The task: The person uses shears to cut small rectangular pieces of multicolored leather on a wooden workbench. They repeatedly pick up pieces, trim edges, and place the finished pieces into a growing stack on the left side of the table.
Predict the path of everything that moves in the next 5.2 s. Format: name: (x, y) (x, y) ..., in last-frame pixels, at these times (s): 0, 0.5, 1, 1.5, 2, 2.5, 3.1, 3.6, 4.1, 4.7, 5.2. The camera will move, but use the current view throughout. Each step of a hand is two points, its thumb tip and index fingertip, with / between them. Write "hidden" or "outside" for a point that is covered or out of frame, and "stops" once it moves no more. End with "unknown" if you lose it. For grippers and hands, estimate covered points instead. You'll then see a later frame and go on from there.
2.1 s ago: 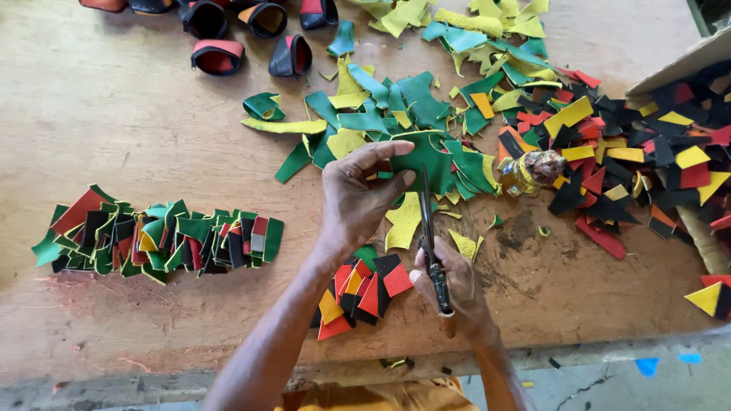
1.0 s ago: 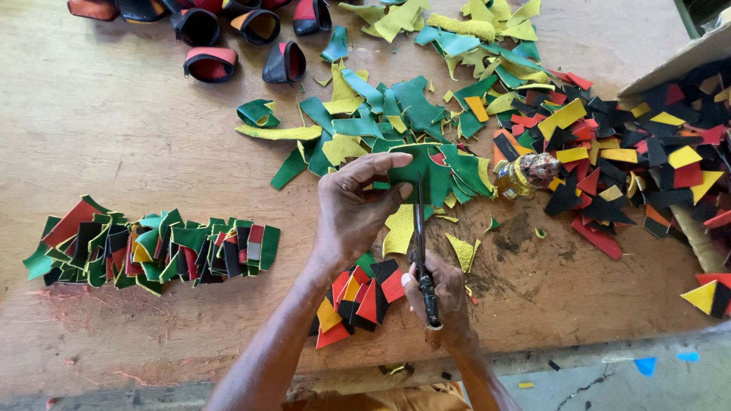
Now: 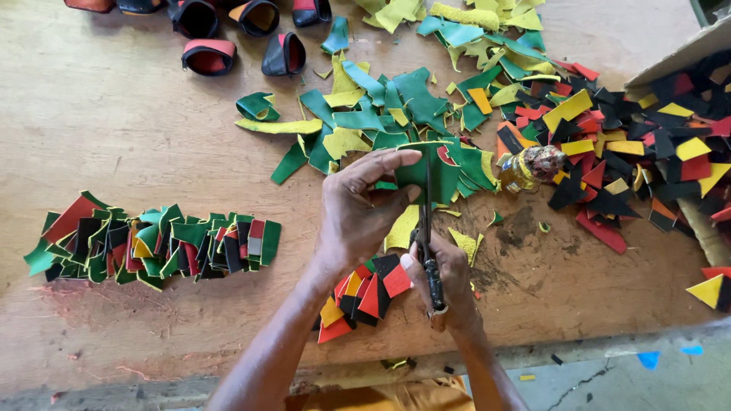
large metal shears: (426, 240) (425, 235) (442, 227) (452, 203) stops
green rectangular leather piece: (413, 171) (414, 171) (434, 179) (405, 202) (378, 189) (364, 189) (365, 189) (363, 192) (385, 183) (466, 159) (410, 220)
small black and red leather piece: hidden hidden (350, 200) (347, 195) (345, 191) (343, 193) (342, 189) (340, 191) (334, 186) (325, 183) (333, 183)
left hand: (414, 194)/(416, 154) (417, 190)/(418, 149) (434, 194)/(438, 159) (394, 221)/(386, 193) (345, 193)/(339, 183) (346, 198)/(339, 182) (347, 194)/(338, 177) (356, 197)/(341, 180) (349, 189)/(334, 173) (344, 184)/(328, 167) (351, 187)/(338, 168)
right hand: (405, 256)/(416, 263) (404, 251)/(410, 261) (430, 232)/(440, 243) (406, 208)/(411, 179) (388, 192)/(390, 186) (374, 186)/(376, 186) (375, 188)/(378, 190) (374, 193)/(374, 193) (389, 180)/(391, 173) (474, 163)/(479, 160) (419, 184)/(433, 177)

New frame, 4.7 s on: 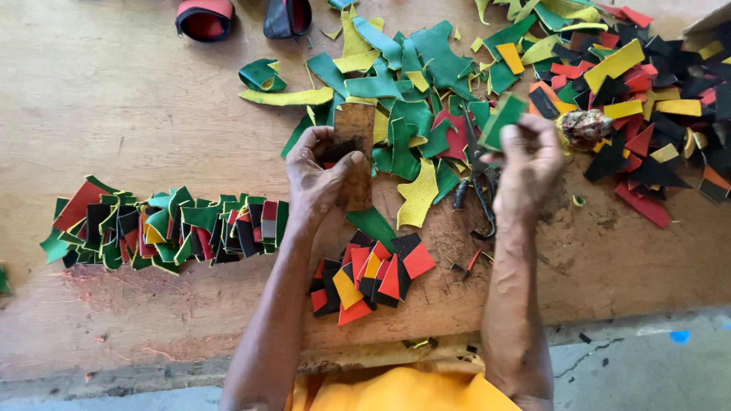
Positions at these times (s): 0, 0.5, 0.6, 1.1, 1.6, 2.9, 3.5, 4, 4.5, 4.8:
green rectangular leather piece: (503, 122) (433, 197) stops
green notched leather piece: hidden hidden hidden (399, 149) (392, 156) (394, 156) (390, 159) (391, 161) (390, 160) (384, 154)
small black and red leather piece: (338, 154) (347, 153) (347, 151) (358, 159) (364, 169) (366, 170) (361, 169) (363, 171) (360, 175) (353, 176)
left hand: (359, 153)/(341, 134) (367, 156)/(352, 135) (364, 156)/(351, 133) (362, 160)/(359, 137) (372, 173)/(360, 142) (377, 170)/(371, 149) (379, 169)/(357, 141) (379, 171)/(359, 142) (377, 171)/(356, 140) (372, 165)/(351, 135)
right hand: (510, 126)/(516, 122) (444, 151)/(460, 142) (426, 146)/(454, 131) (406, 156)/(411, 142) (397, 161)/(403, 149) (398, 165)/(403, 152) (423, 146)/(417, 137) (398, 161)/(400, 150) (432, 137)/(408, 138) (456, 130)/(422, 135)

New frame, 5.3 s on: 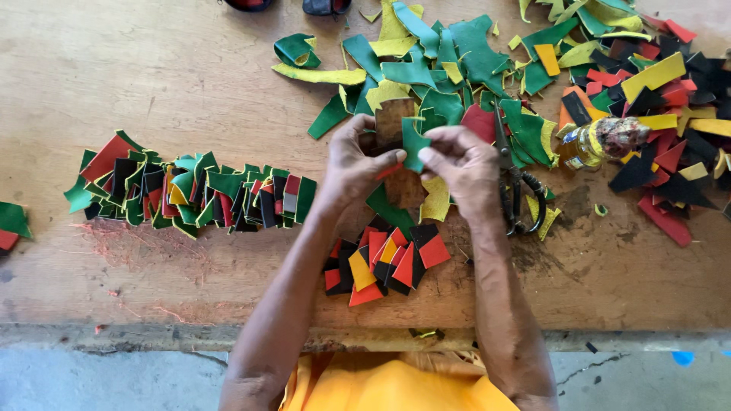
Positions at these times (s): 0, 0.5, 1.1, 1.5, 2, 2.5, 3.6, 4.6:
large metal shears: (508, 171) (508, 171) (510, 178) (500, 200) (496, 201) (510, 173) stops
green notched leather piece: (415, 144) (435, 148) (432, 154) (451, 155) (465, 180) (365, 152) (378, 182) (422, 161)
small black and red leather piece: (388, 160) (378, 147) (380, 155) (382, 163) (382, 163) (382, 163) (396, 168) (394, 165)
flat brown rectangular block: (397, 152) (390, 150) (381, 127) stops
left hand: (406, 152)/(391, 127) (393, 147)/(355, 90) (429, 157)/(433, 146) (457, 143)/(461, 144) (477, 167)/(480, 168) (357, 147)/(363, 132) (377, 173)/(380, 150) (388, 160)/(397, 149)
right hand: (425, 150)/(427, 138) (444, 157)/(449, 147) (508, 211)/(523, 198) (479, 239)/(489, 219) (479, 229)/(488, 229) (477, 177)/(485, 157) (384, 162)/(388, 139) (423, 158)/(434, 126)

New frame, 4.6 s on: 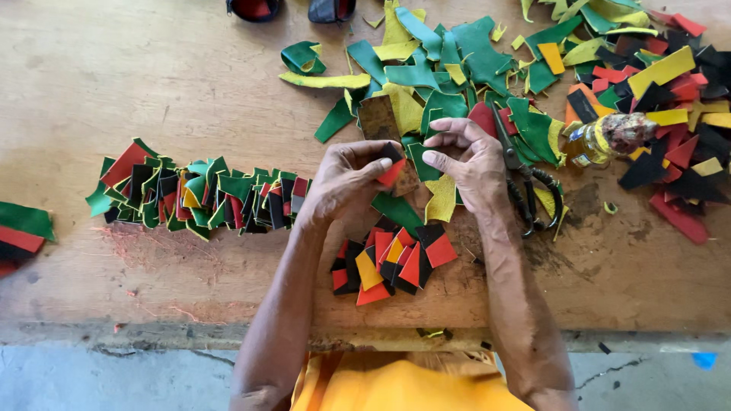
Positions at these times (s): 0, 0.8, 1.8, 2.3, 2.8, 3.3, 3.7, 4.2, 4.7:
green notched leather piece: (423, 161) (414, 158) (412, 155) (411, 155) (409, 154) (406, 155) (404, 155) (404, 157) (412, 146)
small black and red leather piece: (391, 164) (389, 155) (385, 164) (375, 154) (382, 154) (380, 157) (380, 157) (380, 159) (360, 161)
left hand: (389, 161)/(398, 150) (380, 149)/(389, 140) (381, 154)/(396, 145) (372, 147)/(372, 139) (381, 156)/(385, 141) (363, 139)/(387, 144) (372, 148)/(388, 143) (388, 161)/(390, 146) (359, 152)/(363, 142)
right hand: (424, 158)/(434, 126) (415, 154)/(427, 134) (417, 156)/(419, 139) (416, 156)/(419, 139) (413, 154)/(414, 139) (417, 154)/(412, 136) (415, 156)/(410, 137) (413, 160)/(409, 139) (409, 159)/(413, 142)

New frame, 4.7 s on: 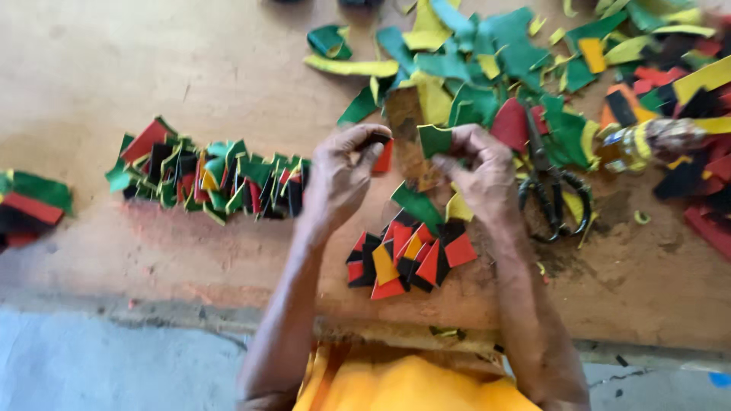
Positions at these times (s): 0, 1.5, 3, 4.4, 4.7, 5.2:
large metal shears: (544, 171) (544, 171) (544, 171) (553, 203) (512, 208) (494, 207)
green notched leather piece: (435, 140) (339, 192) stops
small black and red leather piece: (380, 153) (326, 187) stops
wide black and red leather piece: (456, 243) (456, 243) (456, 243) (470, 143) (486, 129) (483, 124)
left hand: (380, 144)/(386, 133) (481, 132)/(495, 118) (427, 195)/(445, 160) (478, 165)/(469, 113) (479, 132)/(489, 116) (491, 136)/(494, 104)
right hand: (431, 154)/(437, 136) (275, 300)/(268, 281) (473, 254)/(461, 221) (521, 221)/(531, 216) (485, 240)/(490, 217) (471, 239)/(477, 223)

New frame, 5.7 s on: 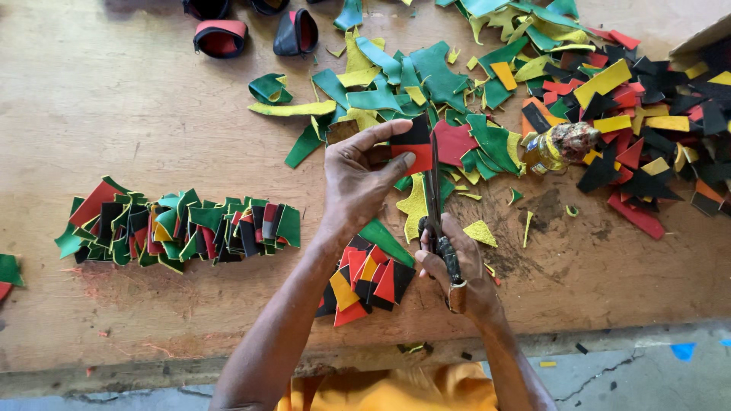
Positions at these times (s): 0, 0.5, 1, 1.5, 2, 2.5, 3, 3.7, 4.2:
large metal shears: (436, 219) (434, 218) (431, 218) (444, 215) (447, 217) (485, 198) stops
green rectangular leather piece: (432, 194) (432, 194) (432, 194) (432, 194) (432, 194) (432, 194) (432, 194) (394, 182) (384, 176)
wide black and red leather piece: (411, 145) (411, 146) (410, 148) (428, 158) (423, 165) (409, 170) (387, 185) (372, 183) (365, 178)
left hand: (412, 158)/(408, 123) (412, 159)/(408, 125) (411, 161)/(409, 127) (426, 174)/(427, 137) (424, 177)/(423, 144) (410, 177)/(404, 142) (385, 184)/(386, 167) (373, 183)/(372, 165) (367, 178)/(367, 163)
right hand: (416, 251)/(424, 241) (417, 248)/(426, 245) (420, 246)/(424, 247) (421, 235)/(428, 229) (428, 228)/(433, 233) (474, 213)/(499, 214) (424, 207)/(439, 182) (402, 180)/(399, 169) (391, 176)/(391, 164)

